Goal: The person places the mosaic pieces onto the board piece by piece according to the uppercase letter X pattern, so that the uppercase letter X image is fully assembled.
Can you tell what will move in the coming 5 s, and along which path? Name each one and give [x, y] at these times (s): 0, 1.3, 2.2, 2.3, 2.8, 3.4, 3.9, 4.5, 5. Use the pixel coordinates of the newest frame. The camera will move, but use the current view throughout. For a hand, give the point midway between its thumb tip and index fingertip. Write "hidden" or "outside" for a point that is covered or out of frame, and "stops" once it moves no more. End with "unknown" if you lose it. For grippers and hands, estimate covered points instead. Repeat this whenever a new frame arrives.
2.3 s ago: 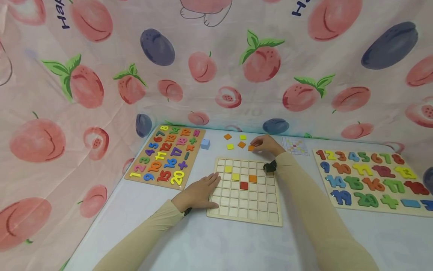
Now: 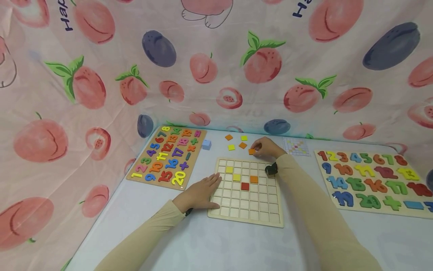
orange square tile: [252, 152] [257, 162] [263, 171] stops
right hand: [253, 152] [258, 164] [265, 172] [265, 173] [265, 173] [265, 172] [265, 173] [266, 171] [260, 157]

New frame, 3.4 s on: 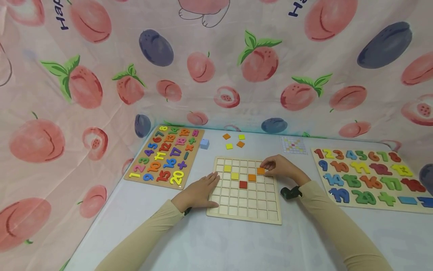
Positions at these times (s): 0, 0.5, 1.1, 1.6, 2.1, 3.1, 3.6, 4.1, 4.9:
right hand: [263, 171] [263, 171] [263, 169] [258, 156] [247, 143] [241, 145] [242, 147] [242, 149] [246, 152]

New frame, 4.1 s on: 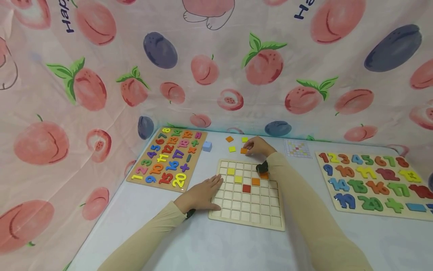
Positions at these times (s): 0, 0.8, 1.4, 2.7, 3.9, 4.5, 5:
orange square tile: [244, 151] [248, 153] [250, 158] [239, 191] [238, 195] stops
right hand: [246, 152] [250, 154] [251, 159] [241, 193] [239, 196] [240, 191] [247, 171]

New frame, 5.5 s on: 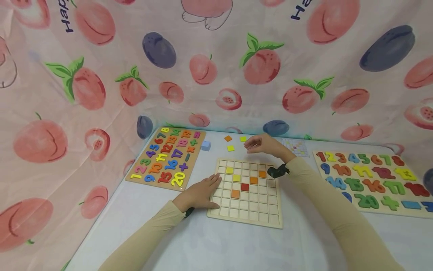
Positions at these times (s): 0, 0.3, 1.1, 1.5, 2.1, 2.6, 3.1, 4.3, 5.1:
orange square tile: [228, 139] [228, 139] [228, 139] [227, 138] [228, 140] [229, 141] [236, 147] [239, 151] [242, 151]
right hand: [246, 149] [243, 142] [234, 138] [230, 140] [230, 144] [230, 142] [236, 145] [240, 152] [243, 153]

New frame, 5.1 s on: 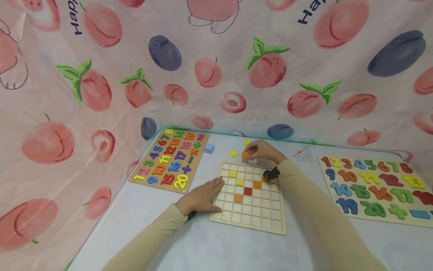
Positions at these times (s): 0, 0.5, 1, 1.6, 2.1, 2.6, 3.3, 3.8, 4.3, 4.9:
orange square tile: [246, 154] [245, 163] [239, 186] [232, 198] [230, 201] [229, 203] stops
right hand: [247, 156] [246, 165] [241, 187] [234, 200] [232, 203] [231, 204] [232, 204] [231, 203] [236, 191] [240, 164]

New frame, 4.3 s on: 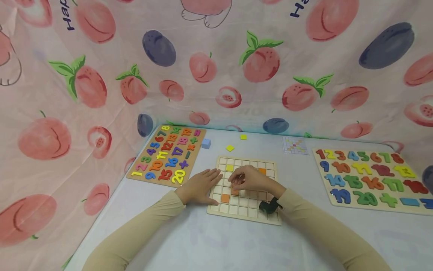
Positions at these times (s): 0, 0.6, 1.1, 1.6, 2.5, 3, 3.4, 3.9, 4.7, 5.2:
yellow square tile: [230, 148] [230, 148] [230, 148] [229, 148] [230, 150] [233, 150] [234, 149] [243, 155] [253, 185] [253, 192]
right hand: [232, 185] [236, 159] [234, 146] [231, 145] [232, 150] [235, 151] [237, 150] [245, 156] [256, 187] [256, 194]

